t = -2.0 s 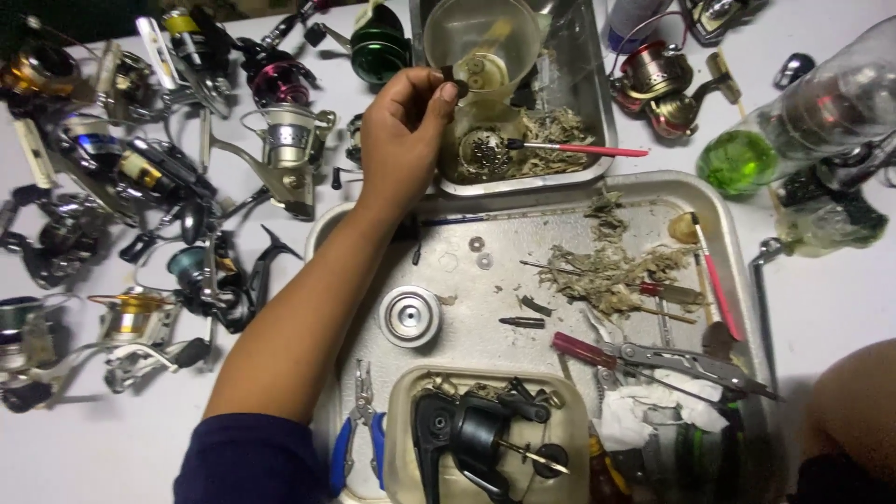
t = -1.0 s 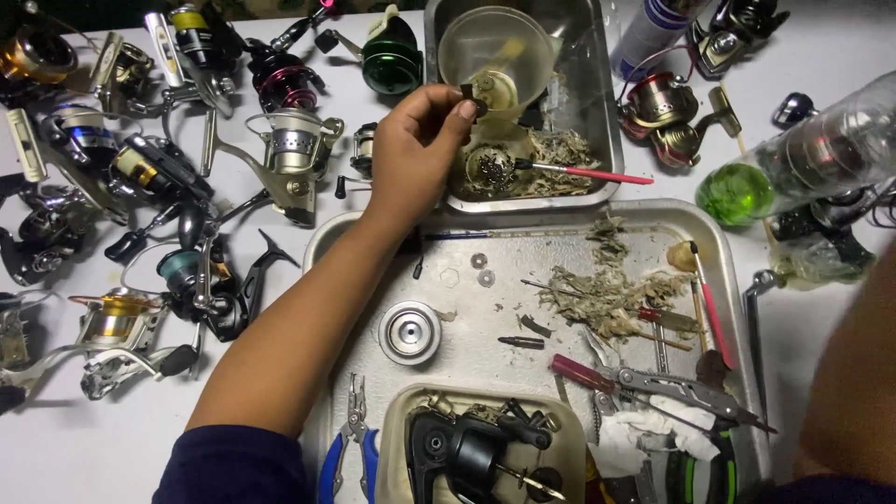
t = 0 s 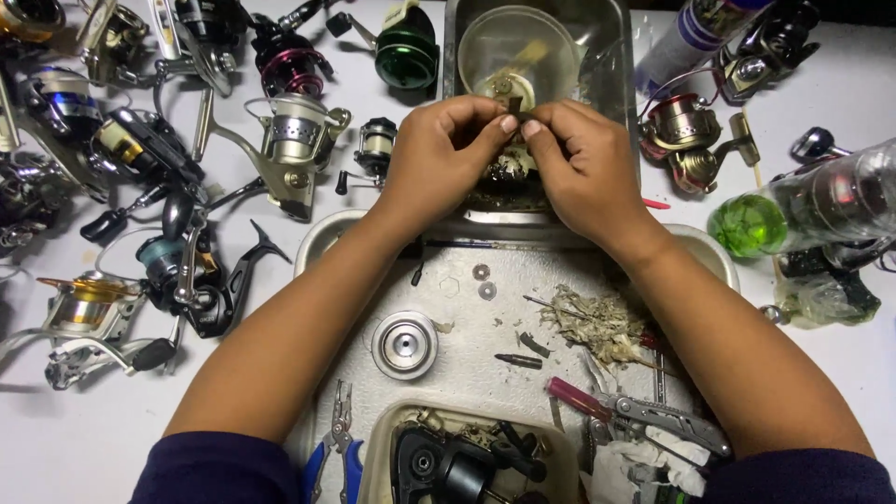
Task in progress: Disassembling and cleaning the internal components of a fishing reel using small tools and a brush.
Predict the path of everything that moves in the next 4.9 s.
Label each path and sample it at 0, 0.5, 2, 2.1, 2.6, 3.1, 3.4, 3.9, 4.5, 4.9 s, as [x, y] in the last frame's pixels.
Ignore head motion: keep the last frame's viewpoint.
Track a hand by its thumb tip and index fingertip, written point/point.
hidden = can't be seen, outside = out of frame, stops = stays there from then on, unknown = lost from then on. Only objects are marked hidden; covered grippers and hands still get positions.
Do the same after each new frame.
small dark strip of sandpaper: [514, 105] [516, 117] [519, 119] [516, 113] [514, 116] [516, 124] [517, 121] [515, 122] [514, 114] [515, 123]
small metal washer: [522, 120] [521, 132] stops
left hand: [514, 123]/[515, 119] [511, 132]/[510, 137] stops

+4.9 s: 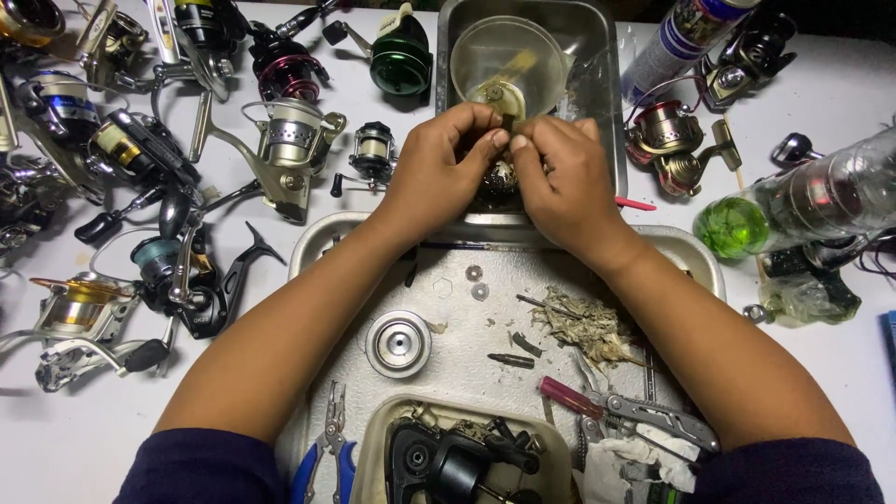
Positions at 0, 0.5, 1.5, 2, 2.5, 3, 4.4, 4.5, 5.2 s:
small dark strip of sandpaper: [507, 123] [501, 110] [498, 109] [509, 111] [515, 123] [515, 127] [500, 100] [507, 108] [513, 120]
small metal washer: [511, 137] [516, 128] [505, 131] [512, 131] [516, 139] [516, 140] [524, 119] [522, 117] [515, 140]
left hand: [503, 129]/[508, 135] [498, 124]/[507, 120] [498, 123]/[502, 116] [503, 125]/[505, 118] [503, 129]/[513, 129] [510, 132]/[518, 130] [498, 119]/[502, 115] [504, 125]/[506, 120] [506, 134]/[511, 127]
right hand: [519, 136]/[512, 158] [523, 128]/[518, 151] [509, 139]/[505, 119] [515, 137]/[510, 139] [518, 145]/[521, 167] [521, 142]/[520, 164] [530, 124]/[517, 148] [529, 124]/[516, 149] [514, 145]/[520, 162]

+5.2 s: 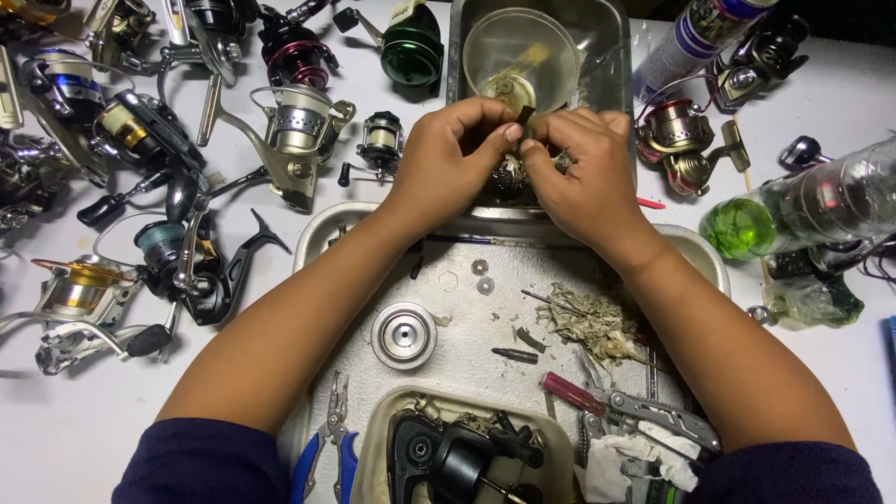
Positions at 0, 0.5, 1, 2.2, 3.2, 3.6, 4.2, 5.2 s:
small metal washer: [526, 136] [525, 136] [528, 135] [527, 133] [524, 136] [530, 136] [541, 124] [548, 189]
left hand: [518, 129]/[523, 122] [516, 127]/[525, 129] [517, 128]/[525, 127] [517, 123]/[525, 129] [517, 121]/[524, 131] [519, 127]/[527, 123] [513, 124]/[513, 118] [476, 219]/[487, 212]
right hand: [525, 141]/[530, 158] [528, 142]/[536, 171] [530, 141]/[538, 172] [527, 143]/[530, 171] [523, 145]/[531, 175] [535, 136]/[534, 171] [543, 128]/[525, 153] [554, 201]/[542, 183]

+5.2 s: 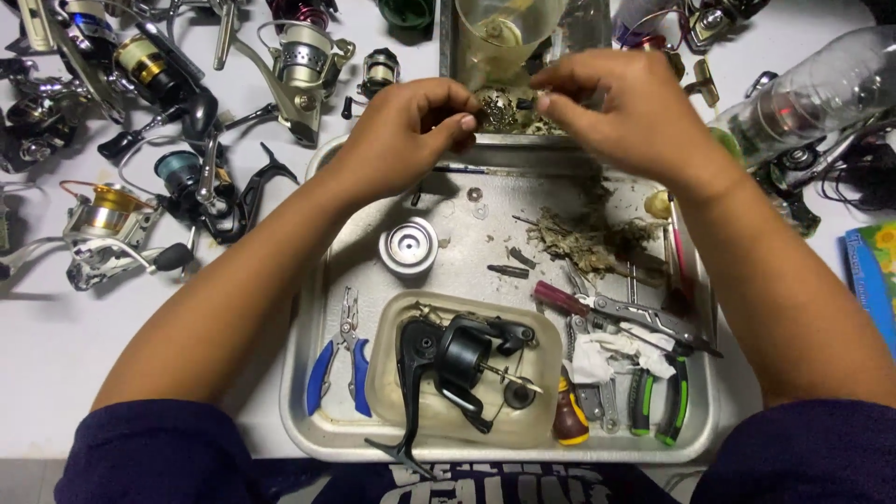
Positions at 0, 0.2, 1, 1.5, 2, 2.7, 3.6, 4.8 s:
small dark strip of sandpaper: hidden hidden outside [509, 15] [514, 36] [514, 45] stops
small metal washer: [535, 94] [534, 121] [561, 10] [505, 33] [508, 49] stops
left hand: [473, 123]/[482, 118] [465, 130]/[475, 122] [517, 9]/[523, 1] [502, 36]/[502, 21] [504, 57]/[509, 34] [504, 56]/[506, 42] [503, 59]/[502, 62] [499, 53]/[500, 60]
right hand: [540, 102]/[530, 91] [536, 128]/[527, 114] [561, 17]/outside [501, 43]/[502, 24] [510, 49]/[510, 51] [510, 62]/[507, 53] [512, 60]/[503, 67] [509, 60]/[497, 63]

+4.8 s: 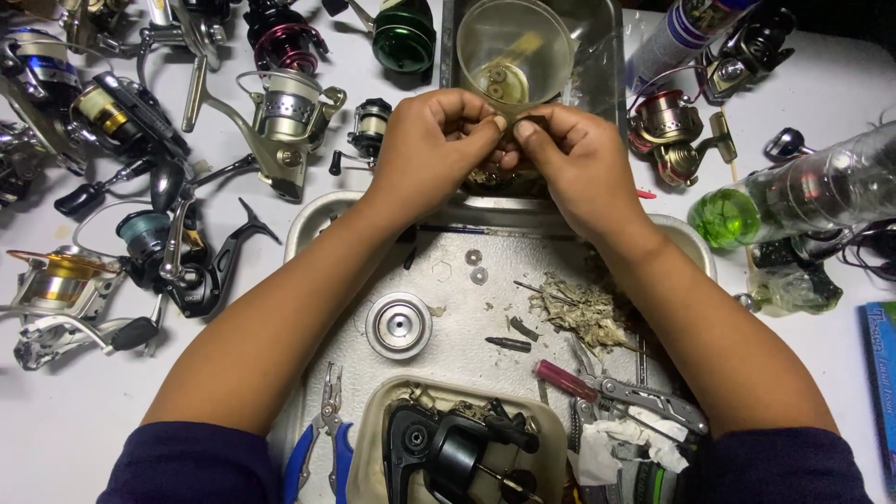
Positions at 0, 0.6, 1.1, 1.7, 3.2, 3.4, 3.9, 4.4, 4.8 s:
small dark strip of sandpaper: [515, 118] [527, 115] [533, 109] [519, 107] stops
left hand: [505, 123]/[506, 131] [508, 121]/[507, 122] [518, 128]/[514, 121] [505, 120]/[512, 110] [509, 121]/[520, 114] stops
right hand: [516, 130]/[503, 130] [518, 126]/[510, 126] [519, 124]/[523, 129] [519, 126]/[513, 129] [525, 126]/[523, 148] [525, 125]/[521, 150] stops

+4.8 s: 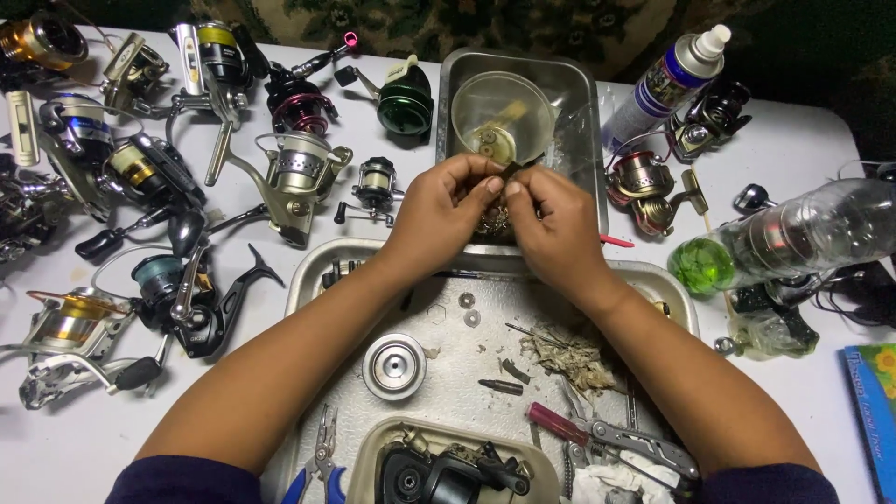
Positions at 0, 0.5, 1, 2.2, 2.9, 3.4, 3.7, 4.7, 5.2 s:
small dark strip of sandpaper: [510, 171] [510, 170] [494, 147] [502, 156] [505, 169] [505, 173] [507, 172] hidden hidden
small metal washer: [507, 181] [506, 181] [519, 170] [507, 173] [510, 180] [511, 178] [511, 182] [601, 223] [649, 245]
left hand: [498, 175]/[505, 174] [496, 174]/[503, 175] [485, 164]/[490, 163] [501, 177]/[501, 173] [502, 179]/[508, 171] [502, 182]/[507, 169] [502, 181]/[506, 172] [521, 280]/[524, 286] [537, 339]/[543, 332]
right hand: [513, 186]/[508, 209] [513, 182]/[508, 206] [521, 172]/[518, 202] [509, 180]/[503, 190] [519, 177]/[509, 200] [519, 177]/[510, 197] [518, 178]/[511, 202] [629, 146]/[618, 170] [652, 244]/[654, 243]

